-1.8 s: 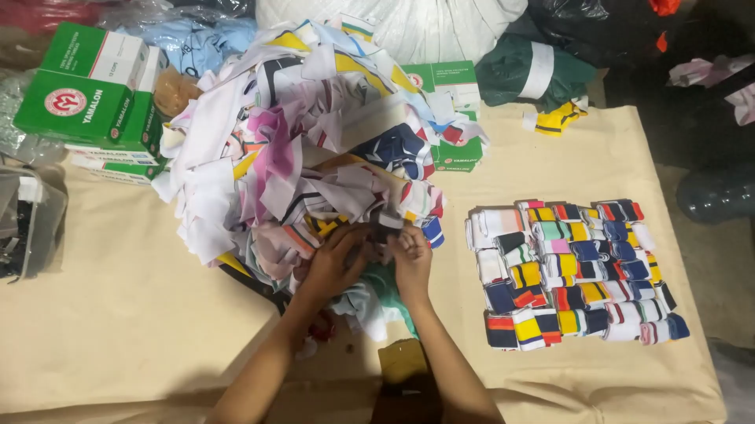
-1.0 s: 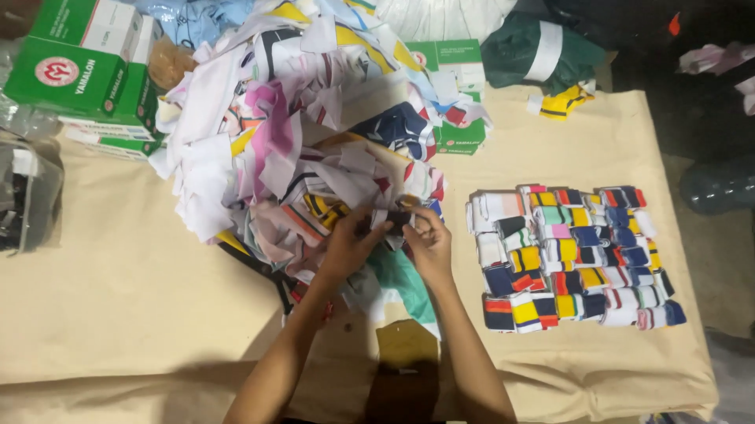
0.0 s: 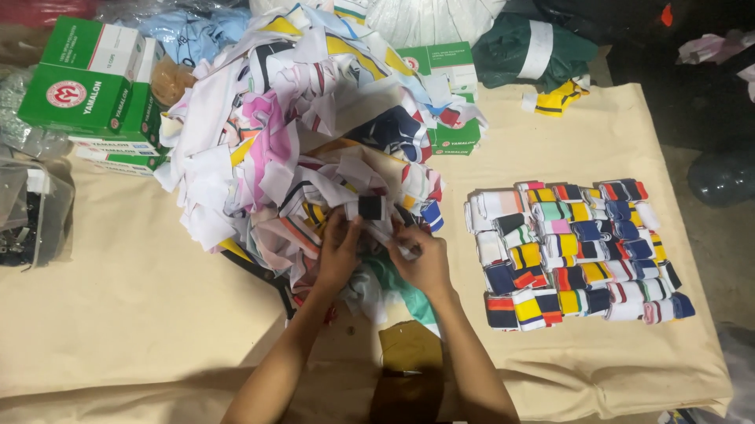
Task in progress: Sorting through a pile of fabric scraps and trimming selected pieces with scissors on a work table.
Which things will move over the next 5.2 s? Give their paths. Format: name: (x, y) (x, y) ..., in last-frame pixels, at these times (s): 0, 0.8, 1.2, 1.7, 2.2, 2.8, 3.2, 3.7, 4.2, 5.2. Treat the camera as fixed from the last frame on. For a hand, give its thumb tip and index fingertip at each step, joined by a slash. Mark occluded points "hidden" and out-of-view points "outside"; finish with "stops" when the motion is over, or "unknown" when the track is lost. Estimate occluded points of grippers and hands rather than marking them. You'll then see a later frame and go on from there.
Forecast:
black and white fabric strip: (372, 214) (376, 212) (377, 226) (379, 225) (394, 225) (397, 228) (397, 226) (396, 225) (398, 225) (404, 231)
left hand: (360, 209)/(350, 205) (360, 206)/(354, 191) (363, 211)/(366, 196) (373, 228)/(382, 210) (388, 237)/(383, 204) (387, 228)/(387, 215) (389, 232)/(385, 210) (392, 236)/(386, 216) (382, 227)/(383, 215) (386, 228)/(390, 217)
right hand: (386, 245)/(394, 238) (375, 250)/(381, 269) (412, 278)/(402, 289) (474, 235)/(459, 244) (398, 232)/(405, 222) (404, 233)/(406, 220) (405, 233)/(407, 215) (399, 227)/(403, 214) (407, 233)/(408, 219) (408, 237)/(402, 226)

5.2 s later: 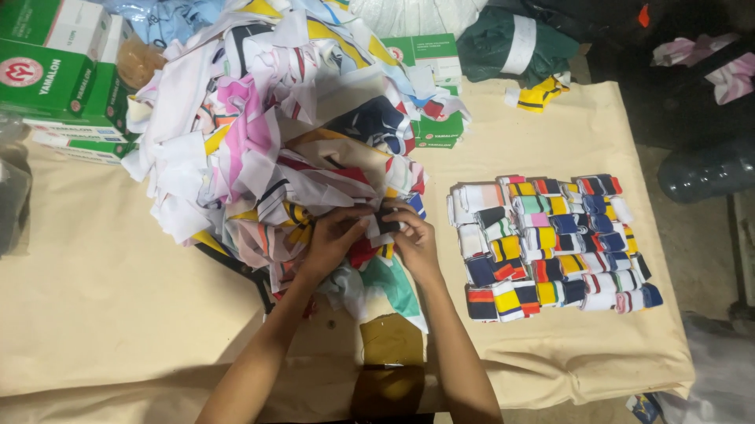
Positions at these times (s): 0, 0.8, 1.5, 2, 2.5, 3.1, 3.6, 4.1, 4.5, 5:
black and white fabric strip: (385, 224) (463, 220) (484, 184) stops
pile of mixed fabric scraps: (283, 141) (283, 141) (283, 141) (283, 141) (283, 141) (283, 141) (308, 135) (278, 147) (285, 140) (287, 141)
left hand: (367, 221)/(371, 210) (465, 218)/(452, 213) (475, 182)/(466, 171) (473, 189)/(474, 177) (489, 238)/(497, 226) (477, 234)/(492, 220) (338, 236)/(323, 208) (361, 248)/(371, 220) (359, 232)/(358, 211) (276, 170)/(256, 151)
right hand: (389, 230)/(383, 219) (466, 228)/(477, 215) (500, 188)/(504, 179) (503, 221)/(511, 207) (508, 227)/(514, 212) (501, 224)/(503, 221) (369, 262)/(379, 246) (357, 210)/(370, 177) (381, 201)/(380, 191) (380, 211)/(380, 188)

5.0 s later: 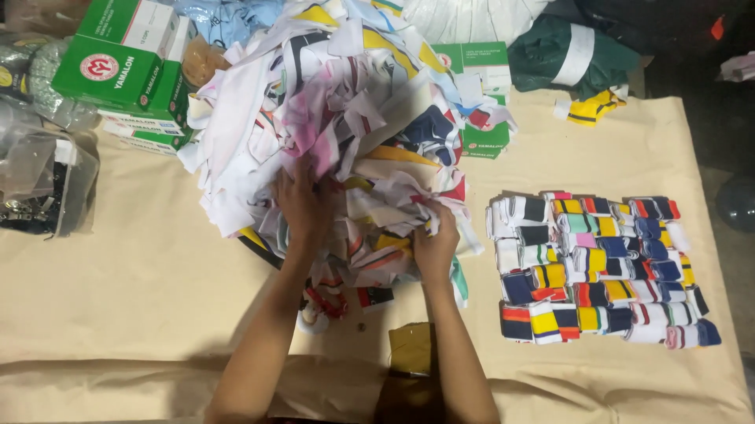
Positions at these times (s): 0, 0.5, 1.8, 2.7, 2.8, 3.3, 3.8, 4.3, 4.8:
yellow and white fabric piece: hidden hidden (434, 222) (439, 212) (440, 212) (464, 195) (498, 174) (467, 192) (422, 182)
left hand: (325, 176)/(309, 157) (385, 199)/(377, 169) (408, 245)/(378, 215) (416, 222)/(414, 237) (424, 220)/(426, 234) (440, 199)/(457, 194) (458, 143)/(454, 80) (430, 225)/(449, 240) (418, 220)/(430, 182)
right hand: (423, 225)/(425, 202) (431, 234)/(448, 199) (462, 227)/(469, 231) (460, 229)/(484, 224) (461, 228)/(483, 226) (443, 229)/(452, 214) (553, 189)/(525, 179) (509, 165)/(503, 139) (444, 224)/(423, 211)

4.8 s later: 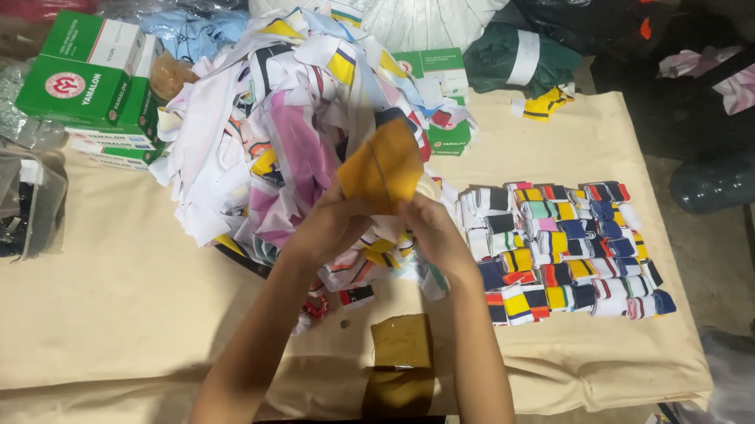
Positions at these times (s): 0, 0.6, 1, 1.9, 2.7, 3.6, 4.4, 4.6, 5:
yellow and white fabric piece: (382, 168) (371, 137) (355, 165) (355, 179) (352, 183) (363, 189) (371, 191) (365, 196) (369, 200)
large scissors with red and white handles: (260, 270) (260, 270) (260, 270) (278, 281) (383, 327) (398, 223) (394, 226) (390, 228) (399, 222)
left hand: (381, 205)/(389, 168) (362, 122)/(368, 92) (360, 137)/(350, 132) (349, 160)/(353, 143) (337, 162)/(338, 174) (379, 219)/(374, 221) (390, 227)/(392, 252) (386, 231)/(375, 245) (396, 232)/(397, 237)
right hand: (406, 206)/(387, 197) (414, 214)/(410, 222) (366, 238)/(360, 221) (287, 317)/(294, 276) (390, 364)/(420, 354) (407, 255)/(404, 252) (378, 256)/(417, 229) (396, 259)/(430, 220) (434, 264)/(420, 213)

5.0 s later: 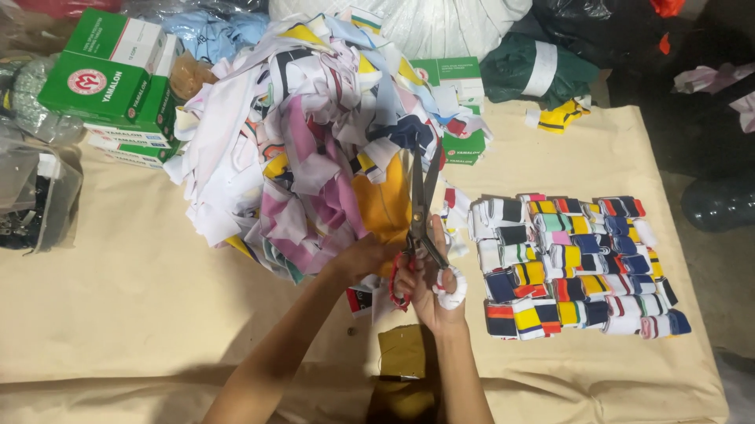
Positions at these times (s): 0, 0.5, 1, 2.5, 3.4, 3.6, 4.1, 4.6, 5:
yellow and white fabric piece: (383, 204) (374, 187) (364, 196) (370, 213) (376, 220) (374, 217) (379, 212) (381, 197) (375, 193)
large scissors with red and white handles: (418, 228) (443, 241) (413, 227) (451, 239) (461, 236) (456, 232) (466, 200) (455, 218) (410, 257)
left hand: (411, 237)/(411, 242) (390, 202)/(386, 217) (362, 195)/(364, 188) (396, 238)/(393, 214) (396, 257)/(392, 217) (406, 255)/(406, 236) (401, 232)/(393, 204) (389, 205)/(395, 188) (385, 216)/(380, 179)
right hand: (451, 272)/(435, 219) (462, 309)/(441, 241) (387, 265)/(403, 246) (437, 277)/(427, 257) (421, 244)/(429, 247) (414, 247)/(424, 248) (417, 217)/(429, 218) (410, 241)/(420, 241) (411, 295)/(394, 297)

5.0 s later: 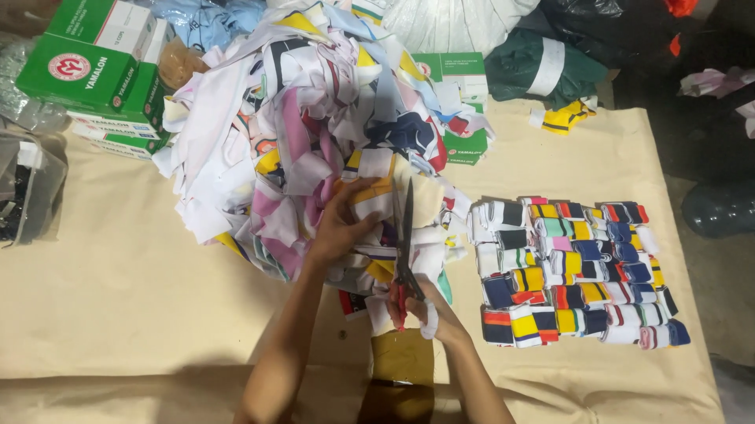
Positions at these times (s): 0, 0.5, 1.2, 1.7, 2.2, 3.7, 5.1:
yellow and white fabric piece: (369, 194) (375, 172) (375, 197) stops
left hand: (378, 218)/(374, 180) (381, 196)/(380, 154) (382, 229)/(371, 184) (377, 231)/(368, 180) (378, 233)/(375, 187) (380, 229)/(378, 185) (379, 230)/(377, 181)
right hand: (402, 303)/(385, 303) (394, 306)/(387, 315) (396, 309)/(406, 319) stops

